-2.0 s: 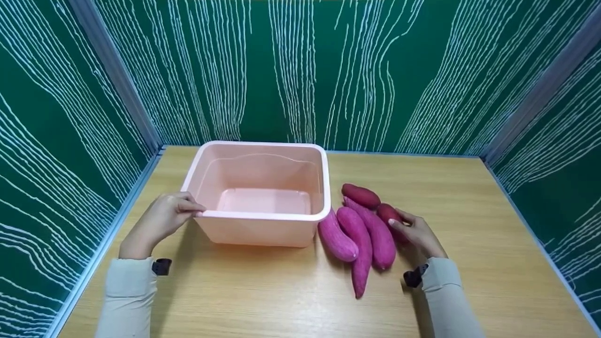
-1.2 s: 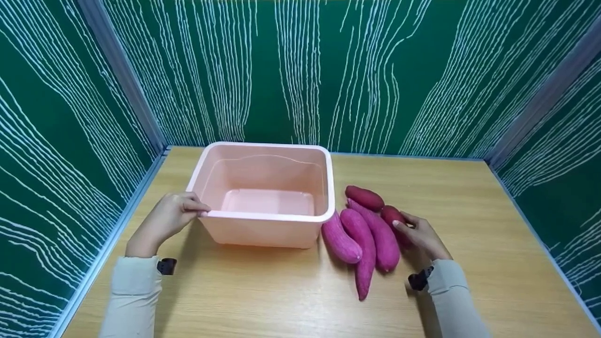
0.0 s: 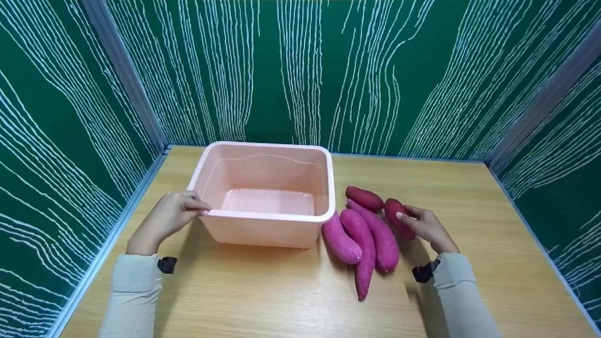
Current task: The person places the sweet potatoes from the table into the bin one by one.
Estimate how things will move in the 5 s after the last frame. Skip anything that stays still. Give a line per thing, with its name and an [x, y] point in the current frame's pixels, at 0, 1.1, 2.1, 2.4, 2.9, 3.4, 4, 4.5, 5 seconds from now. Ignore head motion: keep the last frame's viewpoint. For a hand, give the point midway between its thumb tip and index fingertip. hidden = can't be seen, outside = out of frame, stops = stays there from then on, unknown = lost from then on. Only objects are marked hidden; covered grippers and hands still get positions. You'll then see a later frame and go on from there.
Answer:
short dark red sweet potato: [399, 219] [387, 200] [372, 184] [366, 179] [354, 172] [339, 164] [316, 159] [308, 156] [300, 153]
right hand: [410, 207] [398, 188] [381, 172] [373, 167] [362, 160] [345, 153] [324, 150] [313, 149] [308, 148]

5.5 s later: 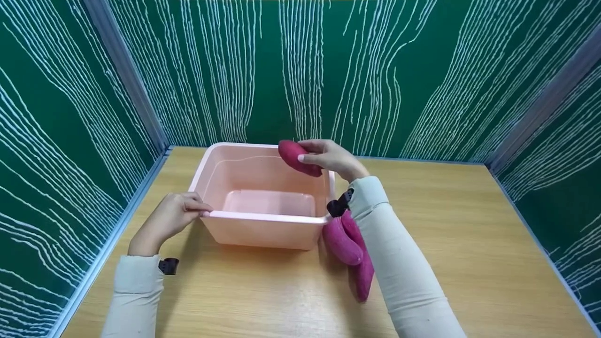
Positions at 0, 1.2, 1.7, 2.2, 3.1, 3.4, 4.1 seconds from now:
short dark red sweet potato: [300, 158] [286, 202] stops
right hand: [309, 151] [310, 155] [311, 157] [318, 154] [338, 155] [348, 159] [370, 172]

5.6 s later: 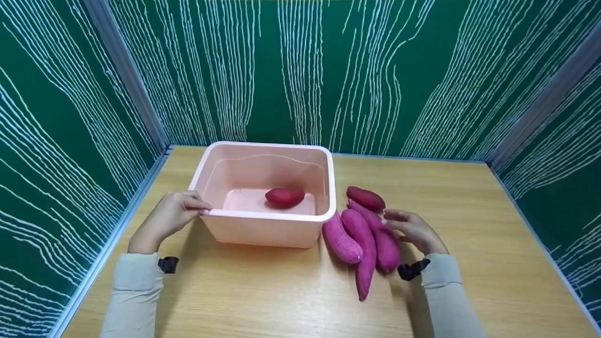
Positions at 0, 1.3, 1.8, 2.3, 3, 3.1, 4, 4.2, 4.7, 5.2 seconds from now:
long magenta sweet potato: [381, 234] [380, 234] [379, 235] [379, 235] [380, 235] [380, 234] [382, 219] [382, 213] [378, 199] [375, 188]
right hand: [394, 215] [393, 224] [393, 226] [394, 225] [395, 225] [396, 225] [401, 212] [400, 206] [398, 192] [394, 180]

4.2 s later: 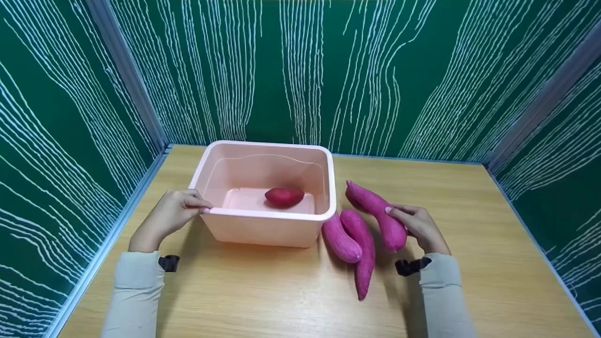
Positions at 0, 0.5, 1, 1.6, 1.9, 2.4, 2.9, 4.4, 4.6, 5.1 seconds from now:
long magenta sweet potato: [381, 212] [378, 198] [376, 187] [368, 175] [360, 171] [346, 165] [329, 162] [299, 165] stops
right hand: [399, 206] [397, 192] [394, 180] [385, 167] [376, 161] [362, 156] [344, 153] [315, 158] stops

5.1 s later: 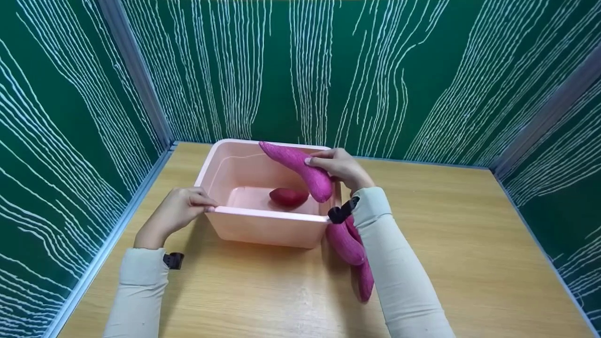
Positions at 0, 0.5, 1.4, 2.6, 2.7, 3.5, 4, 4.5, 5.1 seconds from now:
long magenta sweet potato: [302, 166] [301, 167] [298, 168] [275, 202] stops
right hand: [318, 159] [317, 159] [314, 161] [317, 160] [317, 160] [327, 161] [340, 161] [359, 169] [371, 187]

